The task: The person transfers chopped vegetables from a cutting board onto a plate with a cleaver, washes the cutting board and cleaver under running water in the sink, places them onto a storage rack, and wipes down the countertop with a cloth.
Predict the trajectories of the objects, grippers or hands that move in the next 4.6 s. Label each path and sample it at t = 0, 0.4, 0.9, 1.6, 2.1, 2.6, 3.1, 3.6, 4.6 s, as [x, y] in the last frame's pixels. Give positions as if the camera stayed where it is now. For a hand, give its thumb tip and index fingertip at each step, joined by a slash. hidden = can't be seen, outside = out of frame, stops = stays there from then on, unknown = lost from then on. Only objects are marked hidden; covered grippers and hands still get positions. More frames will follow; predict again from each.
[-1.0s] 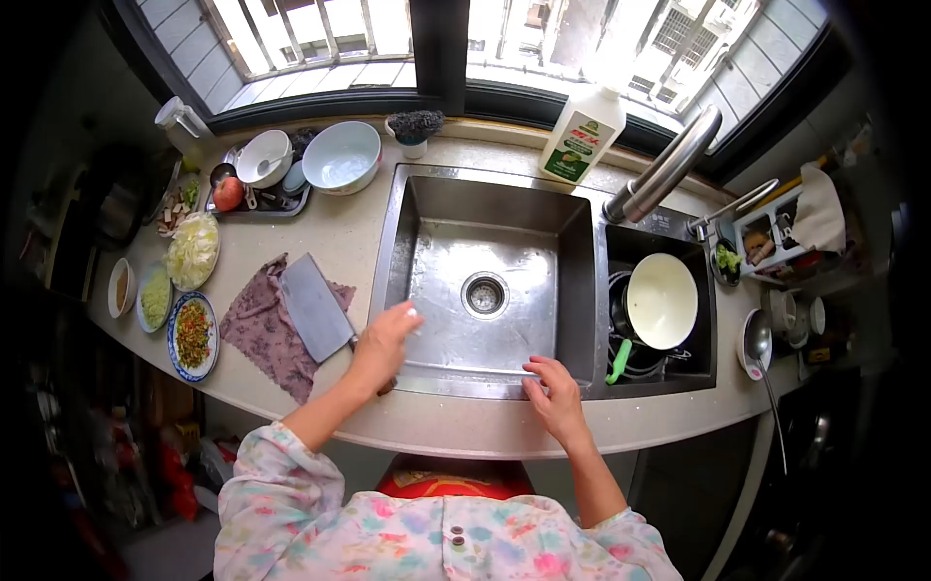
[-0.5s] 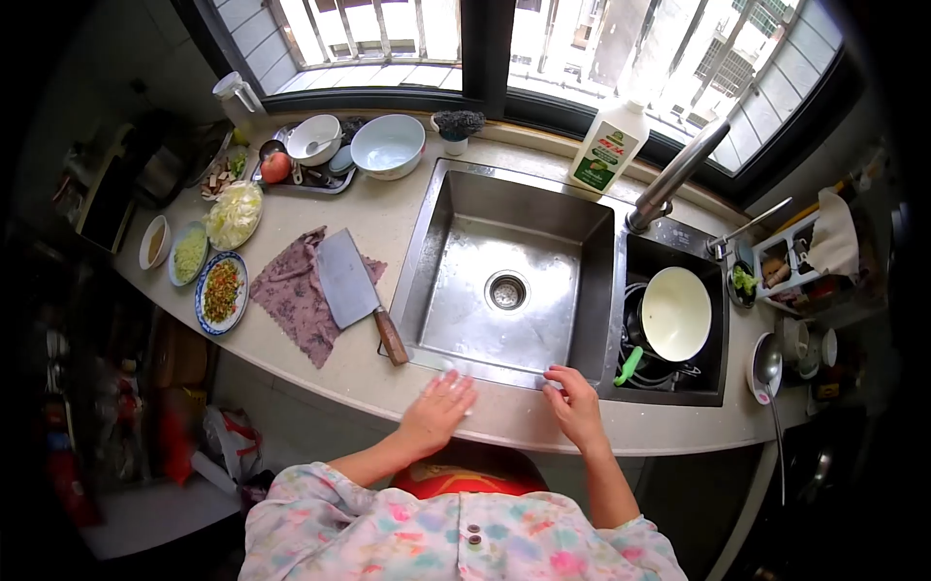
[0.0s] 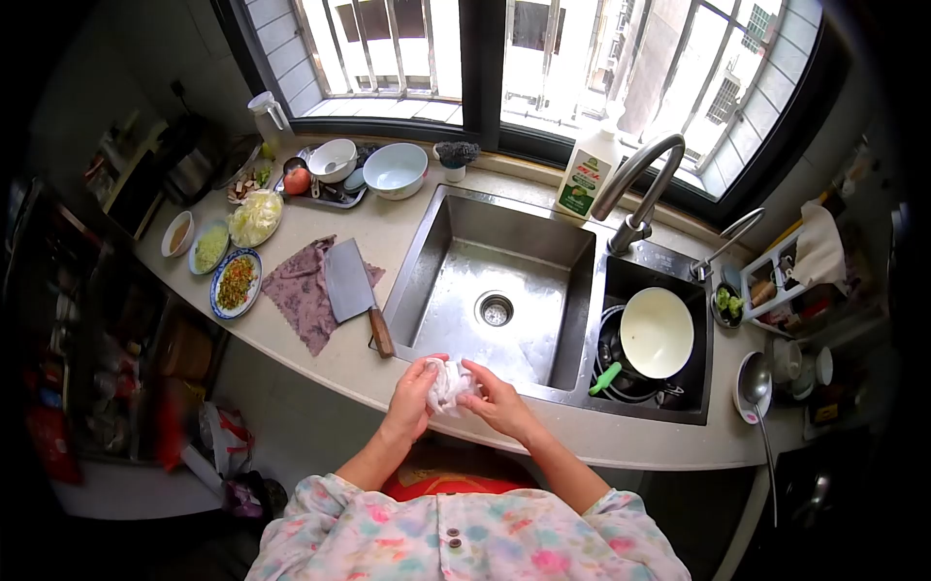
cleaver with wooden handle: [355, 293] [355, 293] [355, 293] [353, 291] [408, 275] [438, 296] [435, 274] [287, 362] [74, 261]
mauve patterned cloth: [305, 290] [305, 290] [305, 290] [303, 277] [320, 266] [348, 303] [371, 264] [363, 268] [363, 268]
small white rag: [449, 385] [459, 358] [505, 287] [520, 179] stops
left hand: [433, 366]/[444, 358] [439, 335]/[455, 328] [484, 275]/[496, 266] [310, 303]/[301, 288] [307, 244]/[303, 242] [361, 329]/[367, 305] [383, 251]/[373, 238] [232, 350]/[262, 348] [82, 280]/[88, 274]
right hand: [463, 393]/[463, 379] [475, 365]/[478, 354] [501, 289]/[508, 275] [368, 340]/[380, 309] [405, 329]/[414, 317] [429, 364]/[442, 346] [445, 351]/[457, 321] [281, 381]/[276, 349] [74, 271]/[71, 259]

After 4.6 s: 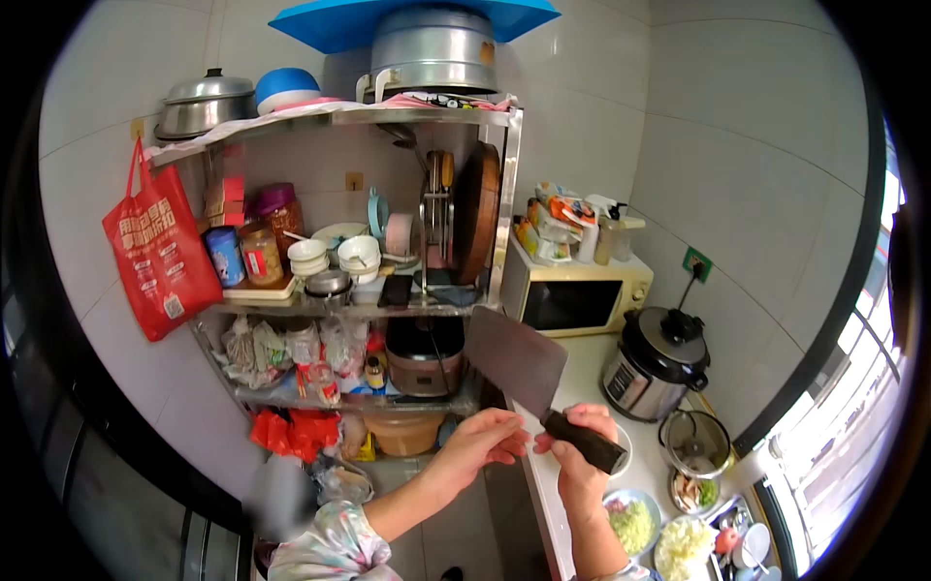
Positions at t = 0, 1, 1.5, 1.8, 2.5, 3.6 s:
cleaver with wooden handle: [529, 376] [424, 152] [447, 164] hidden hidden hidden
left hand: [512, 422]/[523, 418] [407, 163]/[426, 163] [427, 244]/[445, 244] [529, 340]/[557, 357] outside [599, 544]/[600, 540]
right hand: [553, 447]/[573, 422] [419, 155]/[429, 152] [415, 182]/[430, 165] [530, 270]/[547, 254] outside outside

